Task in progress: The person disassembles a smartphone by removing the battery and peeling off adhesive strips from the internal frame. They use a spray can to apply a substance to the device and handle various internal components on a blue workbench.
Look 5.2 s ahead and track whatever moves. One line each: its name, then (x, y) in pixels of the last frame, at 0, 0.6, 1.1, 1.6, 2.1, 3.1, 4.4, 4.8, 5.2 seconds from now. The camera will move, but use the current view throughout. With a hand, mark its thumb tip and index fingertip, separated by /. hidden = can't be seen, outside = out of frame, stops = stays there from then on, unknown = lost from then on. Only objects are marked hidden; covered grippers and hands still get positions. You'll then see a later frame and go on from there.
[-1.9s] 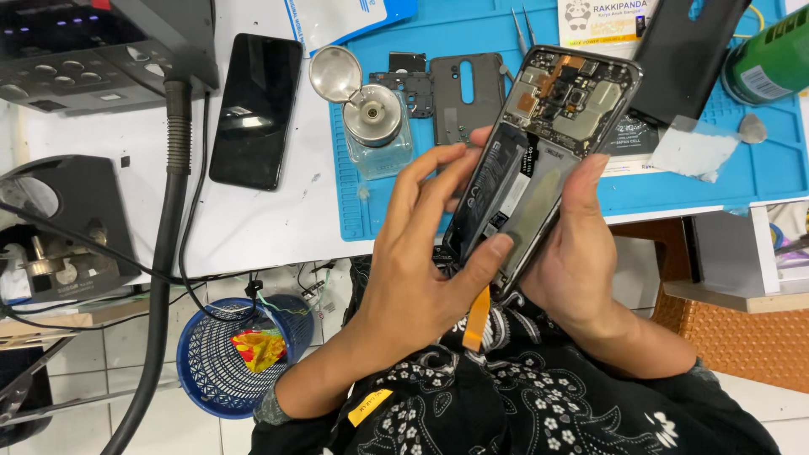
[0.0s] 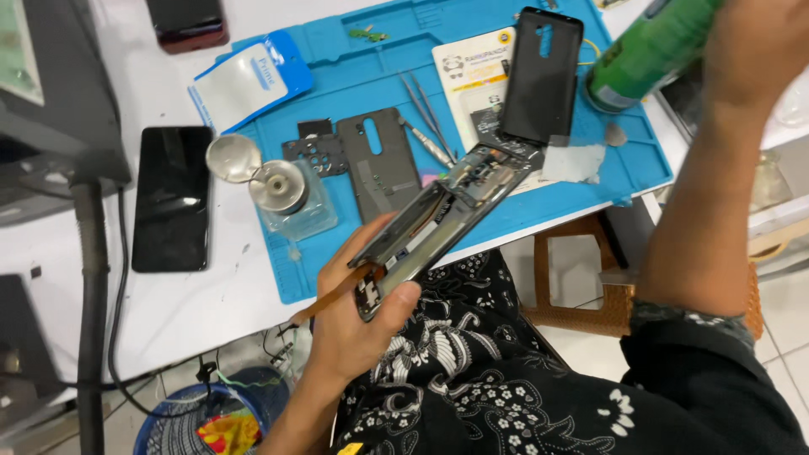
smartphone frame with circuit board: (445, 227) (435, 240) (428, 241) (428, 243) (427, 245) (428, 247) (432, 252) (433, 251) (444, 249)
black phone battery: (404, 225) (394, 233) (394, 235) (395, 236) (393, 238) (395, 240) (400, 244) (399, 244) (406, 244)
green spray can: hidden (513, 294) (503, 287) (501, 289) (501, 289) (512, 288) (531, 278) (552, 283) (692, 295)
left hand: (412, 289)/(407, 226) (410, 302)/(388, 232) (410, 304)/(389, 231) (409, 307)/(388, 233) (409, 308)/(388, 234) (409, 311)/(388, 239) (416, 311)/(392, 242) (414, 313)/(392, 242) (417, 305)/(401, 238)

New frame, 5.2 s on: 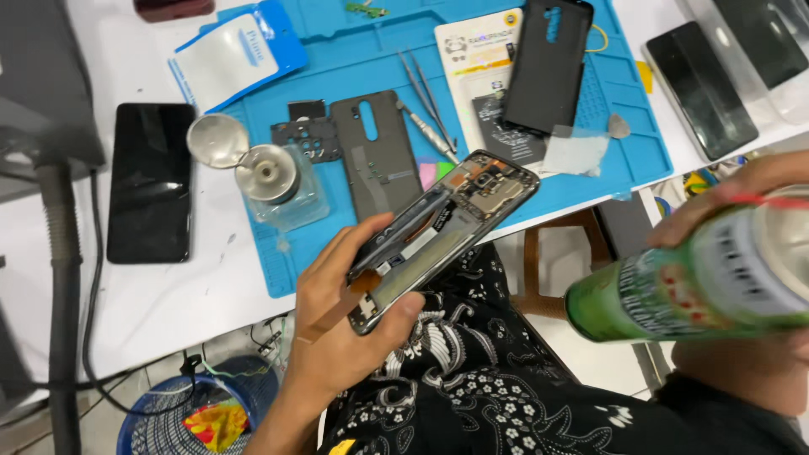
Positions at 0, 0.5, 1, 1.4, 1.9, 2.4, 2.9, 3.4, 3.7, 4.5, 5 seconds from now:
smartphone frame with circuit board: (442, 238) (441, 242) (442, 237) (477, 202) (464, 192) (433, 211) (446, 216) (448, 220) stops
black phone battery: (402, 234) (403, 232) (402, 228) (428, 206) (431, 223) (412, 232) (413, 244) (410, 252) (410, 255) (409, 259) (408, 262)
green spray can: (702, 278) (689, 136) (678, 17) (626, 70) stops
left hand: (416, 298)/(396, 227) (417, 295)/(397, 230) (419, 292)/(398, 227) (462, 281)/(414, 202) (369, 272)/(399, 215) (425, 253)/(410, 204) (416, 258)/(406, 277) (412, 265)/(418, 268) (410, 268)/(416, 269) (407, 273)/(396, 299) (406, 274)/(399, 296)

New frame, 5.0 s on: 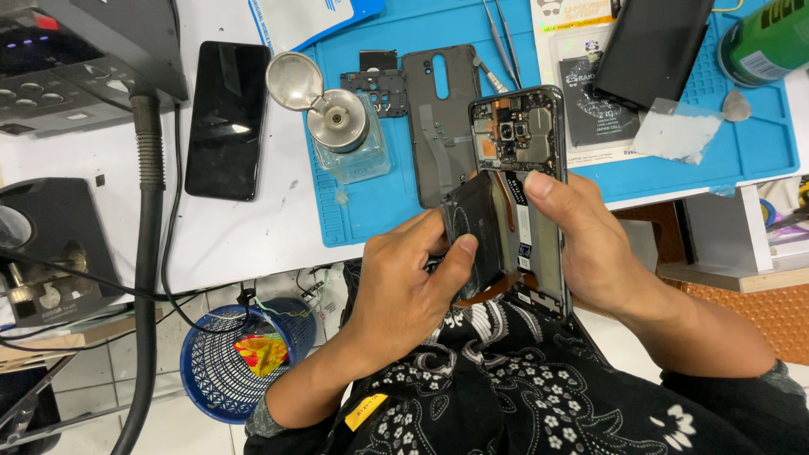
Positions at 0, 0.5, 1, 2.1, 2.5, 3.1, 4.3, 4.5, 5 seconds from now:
smartphone frame with circuit board: (525, 197) (526, 200) (526, 200) (529, 200) (530, 200) (550, 180) (551, 183) (544, 185) (555, 209)
black phone battery: (474, 230) (475, 233) (474, 233) (473, 233) (466, 234) (439, 227) (251, 236) (255, 230) (260, 233)
left hand: (471, 243)/(458, 263) (469, 245)/(473, 246) (469, 247)/(475, 241) (466, 247)/(474, 243) (460, 249)/(459, 262) (426, 239)/(444, 235) (294, 262)/(256, 219) (293, 255)/(256, 210) (299, 254)/(265, 212)
right hand: (530, 184)/(481, 210) (535, 189)/(490, 210) (533, 188)/(488, 211) (536, 188)/(489, 208) (550, 190)/(558, 222) (579, 155)/(490, 168) (596, 198)/(512, 166) (591, 188)/(501, 170) (621, 260)/(507, 183)

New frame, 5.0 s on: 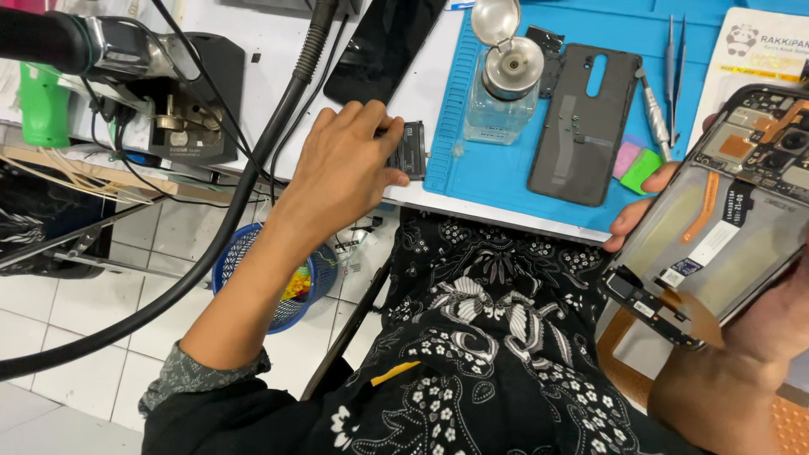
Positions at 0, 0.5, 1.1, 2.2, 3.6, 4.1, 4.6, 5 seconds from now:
smartphone frame with circuit board: (720, 217) (755, 228) outside outside (652, 141) (717, 150) (668, 180) (656, 181)
black phone battery: (394, 149) (392, 152) (376, 137) outside stops
left hand: (408, 186)/(399, 136) (388, 194)/(367, 145) (382, 169)/(350, 139) outside (621, 218)/(597, 118) (659, 239)/(637, 122) (621, 125)/(665, 139) (625, 110)/(723, 139)
right hand: outside/(652, 190) outside/(687, 197) outside/(788, 155) outside/(787, 98) outside (799, 207)/(765, 166) (712, 196)/(676, 167) (747, 180)/(754, 183)

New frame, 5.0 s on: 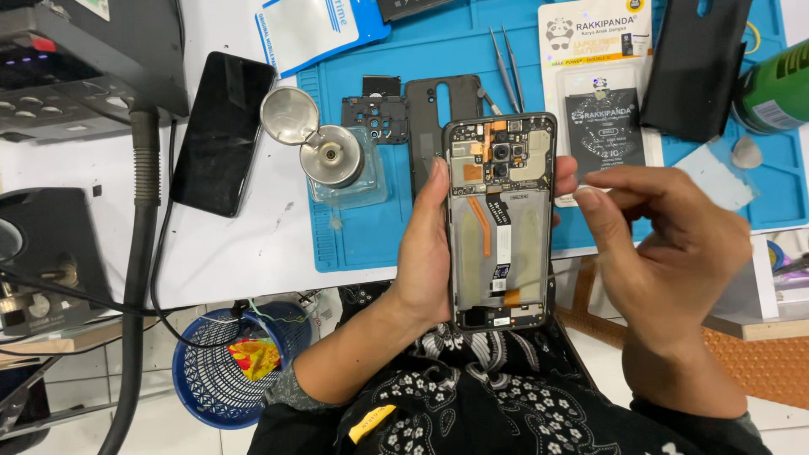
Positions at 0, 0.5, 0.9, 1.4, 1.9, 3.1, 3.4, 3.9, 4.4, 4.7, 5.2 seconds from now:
smartphone frame with circuit board: (501, 221) (503, 209) (494, 203) (492, 197) (479, 193) (474, 185) (478, 178) (467, 171) (471, 155) (488, 139) (503, 114)
left hand: (443, 166)/(547, 160) (459, 217)/(539, 161) (457, 236)/(532, 164) (458, 237)/(531, 162) (427, 199)/(510, 134) (410, 152)/(491, 109) (414, 150)/(493, 104) (405, 149)/(487, 96) (405, 145)/(491, 80) (413, 131)/(500, 59) (429, 106)/(508, 30)
right hand: (578, 197)/(586, 197) (534, 212)/(536, 214) (511, 204)/(512, 214) (509, 200)/(507, 219) (518, 192)/(487, 192) (551, 215)/(542, 228) (526, 232)/(516, 203) (600, 272)/(530, 254) (561, 252)/(541, 246) (568, 279)/(681, 139) (517, 256)/(562, 141)

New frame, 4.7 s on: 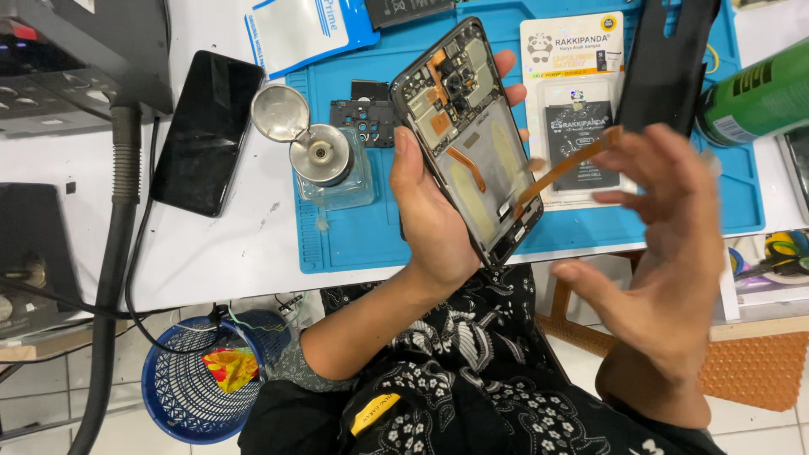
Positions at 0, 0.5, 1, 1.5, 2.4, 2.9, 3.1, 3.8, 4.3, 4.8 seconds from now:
smartphone frame with circuit board: (471, 142) (485, 119) (490, 111) (515, 100) (645, 82) outside outside (720, 128) (767, 140) (705, 143)
phone display panel with silver back: hidden hidden (441, 144) (451, 139) (479, 138) (502, 122) (530, 102) (566, 71) (573, 68) (577, 71)
left hand: (401, 131)/(483, 68) (417, 107)/(491, 40) (412, 109)/(503, 43) (404, 120)/(471, 68) (414, 115)/(479, 55) (448, 48)/(536, 31) (471, 20)/(572, 17) outside/(563, 22) (570, 0)/(567, 18) (598, 1)/outside
right hand: (546, 275)/(646, 145) (498, 255)/(540, 146) (505, 247)/(551, 149) (520, 249)/(578, 136) (589, 246)/(671, 113) outside/(762, 213) outside/(691, 206) (798, 241)/(636, 217) outside/(660, 232) (783, 263)/(619, 239)

